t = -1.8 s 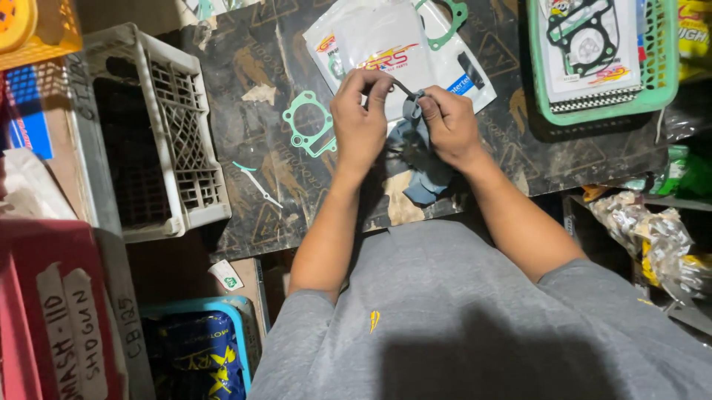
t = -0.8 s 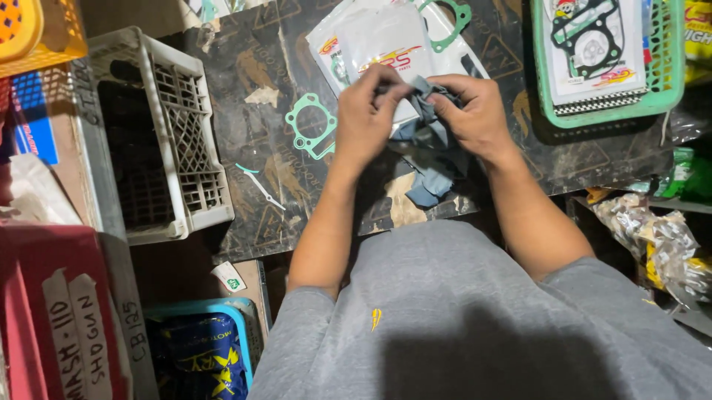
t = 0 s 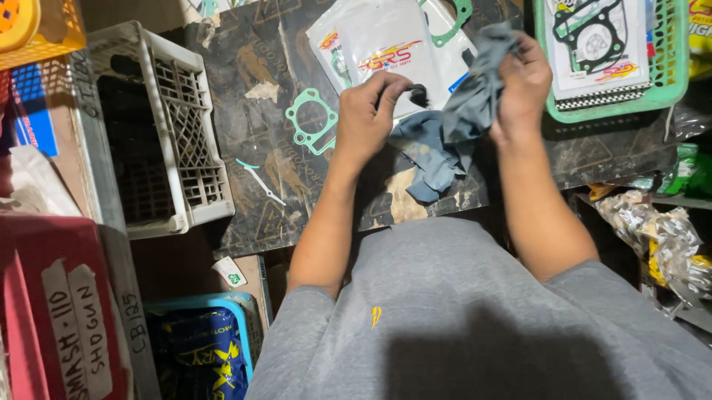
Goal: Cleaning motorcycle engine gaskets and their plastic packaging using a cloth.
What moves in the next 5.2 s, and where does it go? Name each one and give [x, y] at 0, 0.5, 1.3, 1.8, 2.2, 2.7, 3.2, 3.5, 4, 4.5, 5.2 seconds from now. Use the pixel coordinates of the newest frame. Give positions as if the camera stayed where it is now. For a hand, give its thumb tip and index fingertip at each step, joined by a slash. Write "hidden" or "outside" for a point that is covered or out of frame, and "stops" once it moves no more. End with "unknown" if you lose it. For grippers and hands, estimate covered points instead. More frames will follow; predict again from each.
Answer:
black rubber gasket: [412, 91] [404, 80] [382, 82] [422, 70] [452, 76] [557, 83] [606, 80] [631, 53] [627, 24] stops
blue-grey cloth: [456, 122] [421, 141] [422, 142] [422, 142] [422, 142] [422, 142] [422, 142] [422, 142] [422, 142] [422, 142] [438, 147]
left hand: [401, 86]/[404, 86] [394, 79]/[400, 79] [334, 75]/[340, 74] [403, 122]/[406, 114] [433, 87]/[436, 64] [584, 93]/[592, 62] [648, 86]/[670, 53] [623, 85]/[661, 54] [640, 39]/[634, 20] [582, 43]/[594, 15] [416, 85]/[417, 67]
right hand: [501, 53]/[507, 31] [432, 87]/[406, 85] [411, 102]/[409, 101] [442, 89]/[424, 83] [499, 99]/[476, 110] [590, 93]/[600, 75] [647, 85]/[660, 62] [668, 81]/[700, 33] [663, 62]/[653, 51] [655, 73]/[649, 48] [469, 139]/[447, 116]

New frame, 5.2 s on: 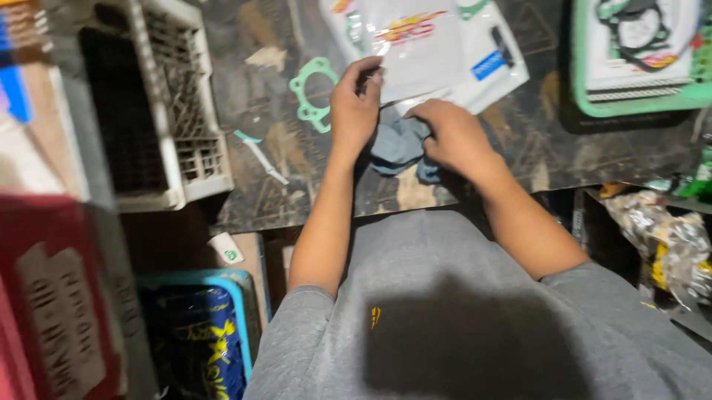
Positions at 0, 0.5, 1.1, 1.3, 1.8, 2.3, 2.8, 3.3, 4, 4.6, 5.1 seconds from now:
blue-grey cloth: [405, 147] [352, 125] [371, 96] [367, 100] [386, 74] [386, 70] [411, 83] [401, 79] [406, 81] [377, 93] [359, 107]
pale green gasket: [314, 93] [314, 93] [304, 101] [305, 97] [310, 91] [341, 48] [367, 40] [373, 45] [361, 48] [349, 70] [356, 104]
left hand: [378, 81]/[379, 61] [315, 137]/[317, 115] [315, 118]/[301, 109] [308, 116]/[304, 115] [312, 104]/[304, 97] [352, 94]/[349, 78] [345, 90]/[344, 88] [359, 95]/[356, 97] [342, 104]/[342, 108] [312, 103]/[317, 106] [308, 117]/[307, 127]
right hand: [434, 142]/[411, 116] [373, 120]/[350, 91] [404, 99]/[390, 61] [399, 103]/[385, 68] [415, 81]/[411, 50] [374, 88]/[384, 64] [422, 63]/[418, 52] [387, 73]/[404, 64] [398, 70]/[406, 54] [360, 96]/[371, 76] [346, 116]/[344, 107]

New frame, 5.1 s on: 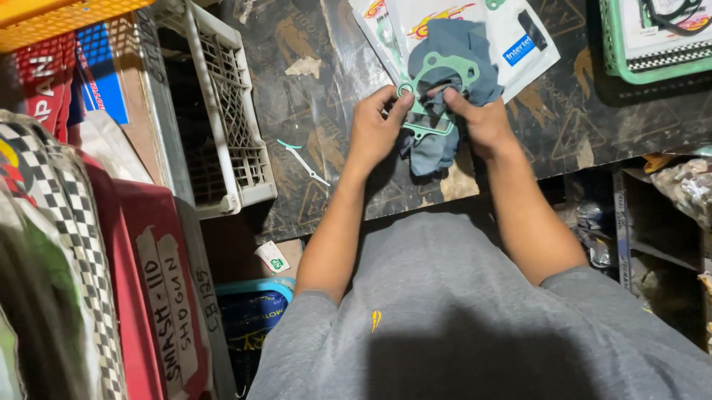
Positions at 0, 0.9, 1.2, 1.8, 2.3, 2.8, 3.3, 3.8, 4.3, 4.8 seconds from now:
blue-grey cloth: [447, 91] [538, 45] [563, 40] [529, 98] [525, 94] [519, 98] [526, 107] [531, 101] [506, 97] [506, 124]
pale green gasket: [438, 91] [484, 102] [490, 85] [497, 81] [500, 74] [498, 74] [492, 83] [489, 56] [458, 81] [474, 85]
left hand: [409, 99]/[404, 111] [488, 78]/[482, 82] [526, 66]/[518, 67] [520, 60]/[527, 61] [512, 53]/[519, 53] [503, 44]/[504, 46] [507, 43]/[507, 50] [477, 23]/[479, 29] [472, 41]/[475, 45] [490, 41]/[497, 49]
right hand: [445, 96]/[439, 89] [540, 51]/[548, 21] [568, 44]/outside [527, 70]/[526, 62] [555, 30]/[552, 30] [524, 57]/[530, 57] [523, 62]/[529, 66] [579, 25]/[530, 34] [544, 31]/[516, 42] [499, 82]/[492, 87]

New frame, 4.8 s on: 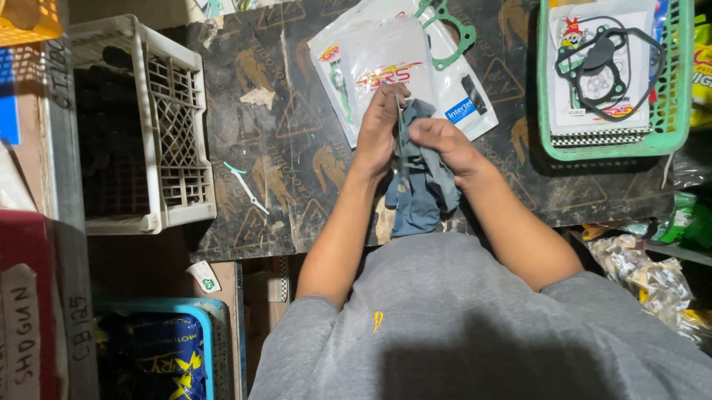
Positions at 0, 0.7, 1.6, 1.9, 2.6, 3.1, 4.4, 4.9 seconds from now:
blue-grey cloth: [423, 172] [456, 171] [445, 166] [475, 102] [477, 107] [506, 82] [446, 96] [489, 87]
pale green gasket: [400, 131] [490, 73] [619, 44] stops
darker green gasket: [447, 34] [447, 34] [447, 34] [447, 34] [482, 33] [526, 18] [402, 52] [423, 57]
stack of white GRS plastic packets: [387, 71] [387, 71] [387, 71] [408, 76] [417, 85] [393, 80] [403, 74] [403, 74]
left hand: [389, 98]/[402, 104] [452, 79]/[455, 70] [395, 100]/[378, 76] [385, 106]/[361, 83] [384, 106]/[360, 80] [373, 107]/[352, 80] [411, 107]/[413, 106] [429, 108]/[430, 110]
right hand: [417, 133]/[413, 136] [506, 115]/[497, 110] [466, 159]/[448, 135] [493, 84]/[518, 26] [495, 81]/[524, 48] [528, 60]/[535, 51] [430, 120]/[422, 118] [467, 100]/[463, 91]

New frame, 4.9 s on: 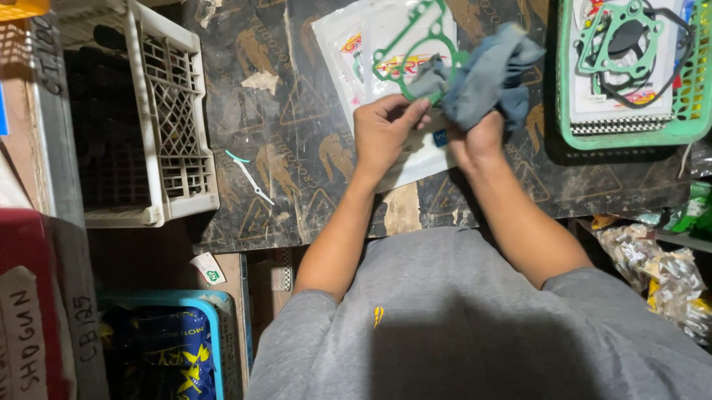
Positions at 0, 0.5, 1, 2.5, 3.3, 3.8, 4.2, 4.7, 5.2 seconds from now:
blue-grey cloth: [487, 80] [479, 97] [503, 84] [495, 75] [508, 74] [505, 84] [486, 92] [490, 89] [495, 88]
darker green gasket: [421, 53] [431, 63] [430, 69] [403, 52] [423, 60] [441, 66] [416, 67] [388, 56] [421, 68]
left hand: [427, 104]/[427, 106] [431, 115]/[430, 114] [424, 120]/[426, 116] [411, 93]/[414, 99] [422, 104]/[427, 106] [427, 115]/[425, 116] [380, 83]/[379, 71] [400, 88]/[402, 94] [424, 113]/[420, 110]
right hand: [464, 94]/[461, 84] [461, 106]/[460, 95] [477, 96]/[474, 85] [469, 89]/[457, 74] [491, 82]/[493, 74] [490, 87]/[494, 64] [452, 111]/[451, 88] [439, 108]/[443, 82] [452, 94]/[456, 75]

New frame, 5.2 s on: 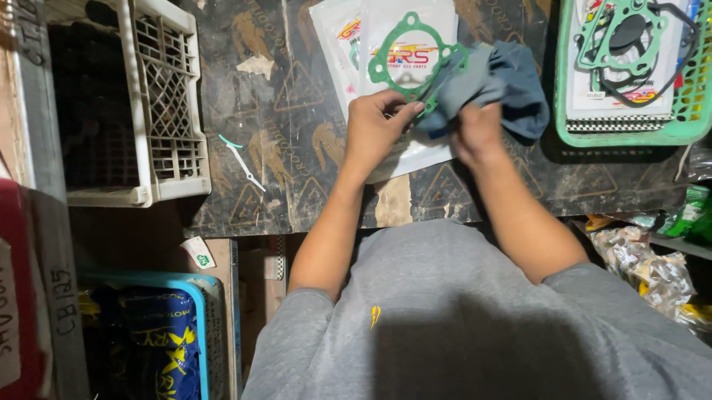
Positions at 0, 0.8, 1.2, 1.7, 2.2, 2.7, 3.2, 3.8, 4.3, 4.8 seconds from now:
blue-grey cloth: [489, 87] [491, 91] [498, 83] [496, 82] [480, 83] [498, 80] [479, 107] [486, 93] [486, 93] [505, 100]
darker green gasket: [415, 62] [416, 58] [430, 68] [432, 76] [445, 115] [404, 94] [397, 78] [513, 68] [581, 46] [581, 46]
left hand: [417, 109]/[413, 105] [403, 96]/[402, 92] [410, 104]/[411, 97] [408, 102]/[409, 103] [417, 107]/[417, 124] [387, 95]/[414, 129] [408, 107]/[411, 112] [446, 80]/[461, 87] [467, 90]/[473, 97] [398, 85]/[385, 61]
right hand: [446, 91]/[451, 72] [478, 96]/[476, 68] [472, 89]/[481, 73] [456, 83]/[467, 57] [464, 97]/[463, 88] [455, 99]/[458, 73] [492, 94]/[514, 59] [525, 106]/[516, 99] [512, 119]/[515, 100] [494, 118]/[496, 95]

